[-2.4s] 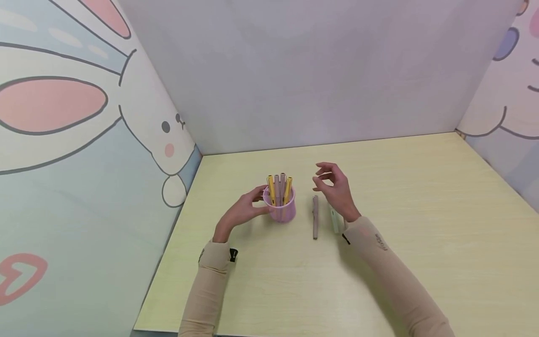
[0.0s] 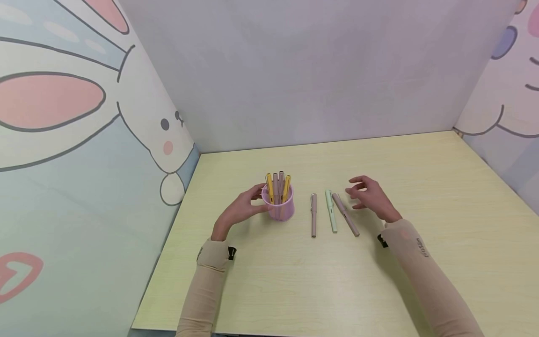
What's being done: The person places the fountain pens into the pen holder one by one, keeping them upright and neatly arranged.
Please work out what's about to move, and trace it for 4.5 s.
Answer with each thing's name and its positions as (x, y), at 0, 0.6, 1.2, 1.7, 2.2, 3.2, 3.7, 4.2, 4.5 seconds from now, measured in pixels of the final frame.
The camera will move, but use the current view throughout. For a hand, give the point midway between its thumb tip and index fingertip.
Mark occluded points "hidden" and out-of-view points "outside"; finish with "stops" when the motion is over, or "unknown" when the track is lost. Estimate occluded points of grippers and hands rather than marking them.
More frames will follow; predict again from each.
mauve fountain pen: (345, 214) (345, 214) (345, 214) (346, 215) (344, 215) (345, 212) (345, 207) (343, 198) (341, 195)
right hand: (351, 186) (348, 192) (345, 194) (342, 199) (341, 201) (345, 197) (346, 190) (346, 180) (344, 178)

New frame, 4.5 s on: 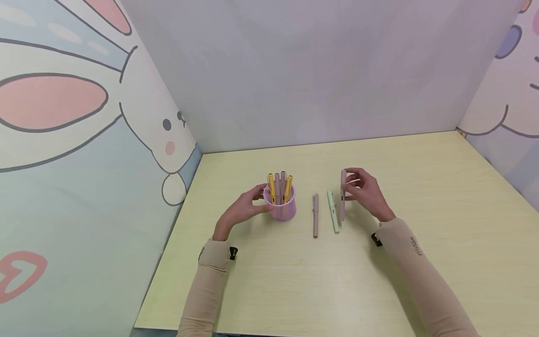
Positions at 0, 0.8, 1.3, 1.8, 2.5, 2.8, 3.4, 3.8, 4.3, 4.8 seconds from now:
mauve fountain pen: (343, 196) (336, 188) (326, 183) (316, 178) (306, 176) (303, 176) (298, 176) (295, 181) (293, 183) (290, 193)
right hand: (346, 178) (341, 171) (332, 168) (322, 163) (313, 159) (310, 159) (306, 161) (301, 165) (299, 169) (300, 171)

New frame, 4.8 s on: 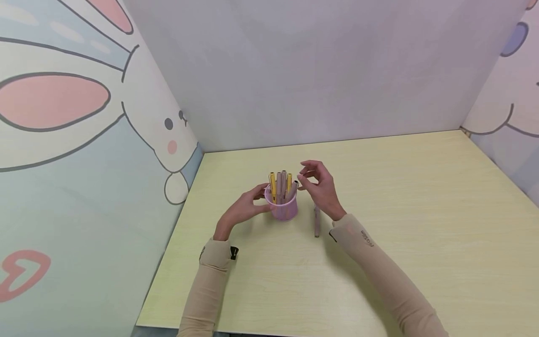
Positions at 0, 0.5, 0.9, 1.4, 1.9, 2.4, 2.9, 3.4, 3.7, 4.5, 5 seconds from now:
right hand: (302, 171) (314, 168) (326, 166) (339, 167) (345, 171) (351, 177) (348, 185) (344, 188) (342, 189) (335, 193) (334, 196)

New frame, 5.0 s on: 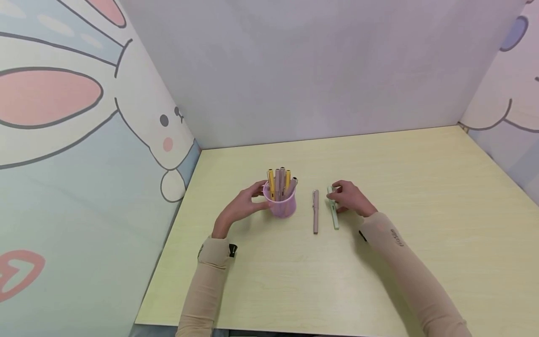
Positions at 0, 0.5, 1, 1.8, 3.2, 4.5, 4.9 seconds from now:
mint green fountain pen: (333, 208) (333, 208) (334, 208) (335, 205) (328, 188) (311, 178) (305, 176)
right hand: (332, 193) (332, 195) (334, 194) (335, 188) (335, 172) (318, 163) (313, 160)

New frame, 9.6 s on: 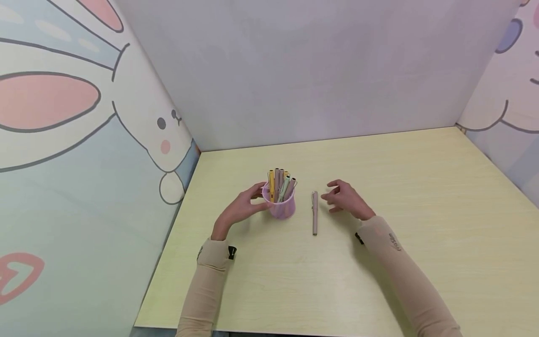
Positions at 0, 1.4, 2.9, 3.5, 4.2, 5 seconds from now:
mauve fountain pen: (315, 213) (315, 213) (315, 209) (316, 209) (315, 200) (311, 186)
right hand: (327, 193) (314, 196) (313, 199) (315, 197) (317, 186) (316, 170)

